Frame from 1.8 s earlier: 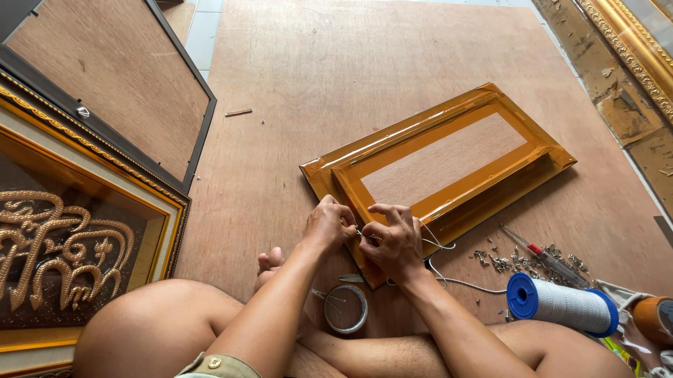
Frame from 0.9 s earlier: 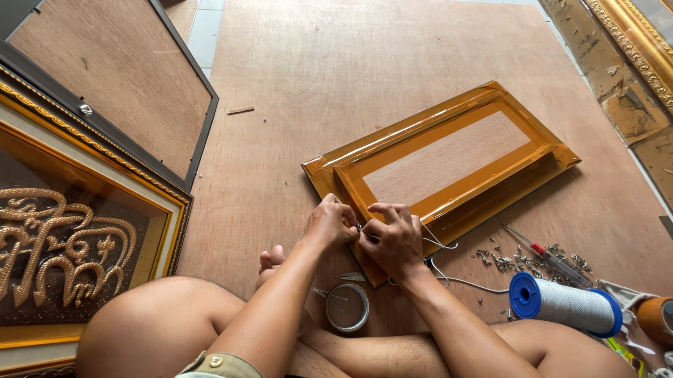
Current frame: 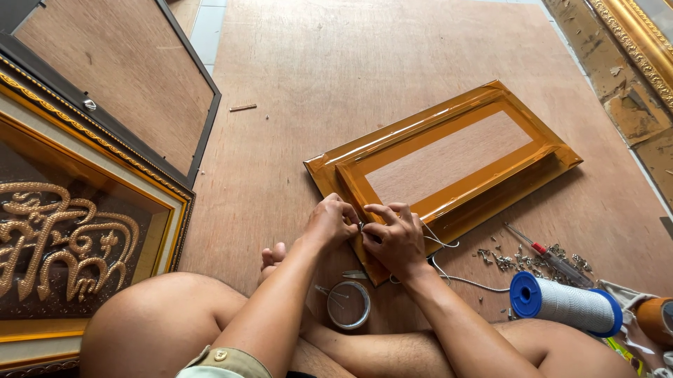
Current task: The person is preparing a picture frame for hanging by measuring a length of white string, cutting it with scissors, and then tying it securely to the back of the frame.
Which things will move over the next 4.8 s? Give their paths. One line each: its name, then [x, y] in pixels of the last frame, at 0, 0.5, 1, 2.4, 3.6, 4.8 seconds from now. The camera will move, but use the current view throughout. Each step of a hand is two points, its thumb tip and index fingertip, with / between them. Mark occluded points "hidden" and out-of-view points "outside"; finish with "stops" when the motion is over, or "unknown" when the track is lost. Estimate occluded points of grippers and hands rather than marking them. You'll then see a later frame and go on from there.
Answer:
left hand: [353, 227]/[354, 227] [352, 229]/[354, 223] [357, 226]/[354, 225] [361, 209]/[360, 209] [370, 210]/[374, 199] [374, 207]/[375, 214]
right hand: [364, 233]/[366, 232] [366, 234]/[367, 232] [364, 231]/[365, 231] [379, 214]/[383, 213] [381, 212]/[384, 208] [378, 211]/[378, 208]

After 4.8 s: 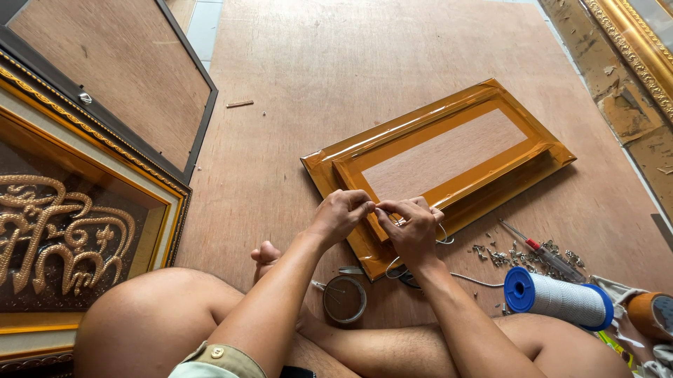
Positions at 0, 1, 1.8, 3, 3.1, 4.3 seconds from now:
left hand: [371, 205]/[372, 212] [368, 204]/[363, 218] [349, 225]/[353, 223] [348, 226]/[352, 223] [349, 220]/[355, 216] [343, 221]/[344, 216]
right hand: [375, 209]/[376, 206] [371, 212]/[372, 211] [363, 223]/[366, 227] [362, 223]/[365, 226] [361, 224]/[365, 226] [360, 225]/[363, 218]

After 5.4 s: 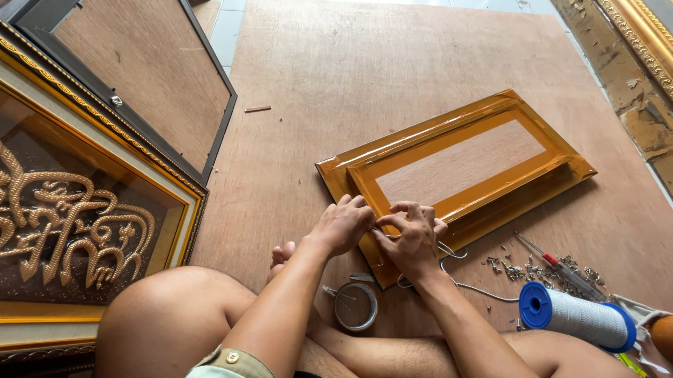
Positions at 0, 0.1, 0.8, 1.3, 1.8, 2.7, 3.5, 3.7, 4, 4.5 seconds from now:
left hand: [367, 225]/[366, 227] [368, 225]/[365, 224] [367, 218]/[365, 218] [353, 226]/[368, 235] [359, 225]/[363, 224] [360, 226]/[362, 225] [358, 225]/[355, 224] [351, 223]/[356, 217] [356, 225]/[362, 223] [358, 223]/[358, 225]

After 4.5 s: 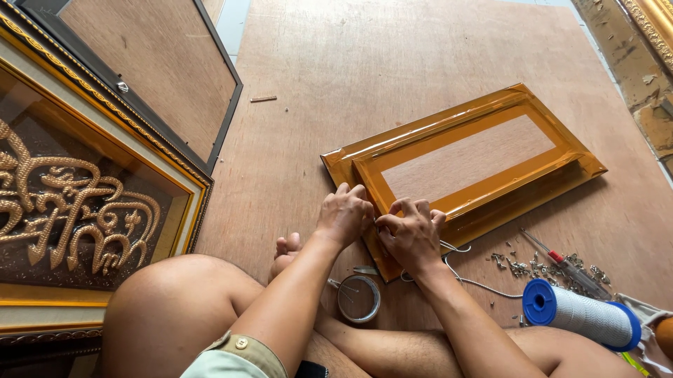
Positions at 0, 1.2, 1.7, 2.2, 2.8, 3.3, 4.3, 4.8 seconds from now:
white string length: [449, 247] [408, 236] [400, 242] [399, 254] [404, 269] [414, 279] [428, 215] [414, 237]
left hand: [364, 217]/[364, 219] [382, 205]/[382, 201] [377, 207]/[376, 206] [383, 194]/[382, 194] [382, 175]/[384, 174] [383, 174]/[386, 173] [437, 163]/[442, 159] [450, 162]/[452, 161]
right hand: [382, 226]/[381, 225] [421, 222]/[421, 217] [410, 245]/[418, 250] [416, 231]/[411, 226] [455, 192]/[430, 195] [551, 143]/[480, 137] [557, 192]/[527, 121] [457, 194]/[440, 177]

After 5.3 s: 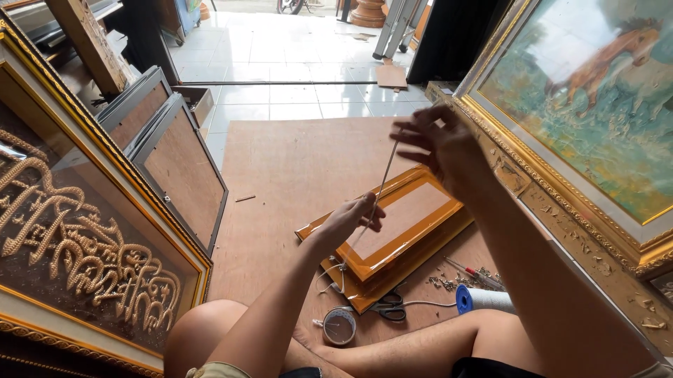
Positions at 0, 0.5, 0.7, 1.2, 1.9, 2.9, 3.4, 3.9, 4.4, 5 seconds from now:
white string length: [383, 184] [377, 166] [370, 163] [318, 167] [359, 188] [353, 210] [371, 214] [367, 233] stops
brown-taped picture frame: [395, 222] [396, 219] [389, 212] [350, 221] [325, 219] [324, 235] [326, 227] stops
left hand: [374, 193]/[384, 216] [321, 205]/[328, 218] [299, 193]/[304, 204] [242, 181]/[245, 193] [309, 184]/[307, 196] [337, 191]/[337, 199] [360, 227]/[359, 209] [434, 222]/[434, 218] [448, 226]/[451, 218] [449, 223]/[448, 223]
right hand: [424, 115]/[424, 118] [534, 72]/[529, 71] [509, 98]/[504, 98] [442, 142]/[437, 140] [454, 184]/[454, 183] [443, 226]/[443, 227] [486, 194]/[482, 191] [464, 219]/[465, 221] [456, 227]/[455, 227] [459, 230]/[457, 229]

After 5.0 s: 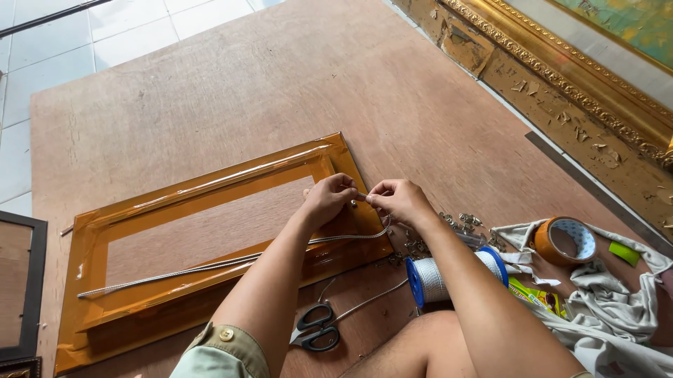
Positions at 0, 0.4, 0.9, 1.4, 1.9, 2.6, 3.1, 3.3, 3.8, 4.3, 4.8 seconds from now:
white string length: [240, 259] [240, 260] [242, 259] [231, 261] [231, 261] [231, 262] [241, 257] [242, 257] [214, 265] [221, 259] [220, 260]
left hand: [358, 193]/[359, 190] [356, 195]/[356, 191] [353, 202]/[349, 197] [354, 200]/[350, 197] [355, 199]/[353, 197] [356, 204]/[354, 198] [368, 198]/[366, 192] [374, 196]/[362, 192] [346, 201]/[354, 203] [343, 202]/[350, 201] [343, 201]/[347, 203]
right hand: [373, 202]/[372, 199] [368, 199]/[365, 191] [371, 209]/[372, 208] [370, 211]/[370, 210] [368, 209]/[369, 210] [374, 206]/[371, 209] [383, 200]/[381, 203] [382, 203]/[380, 207] [382, 174]/[384, 174] [391, 174]/[390, 178] [394, 176]/[393, 177]

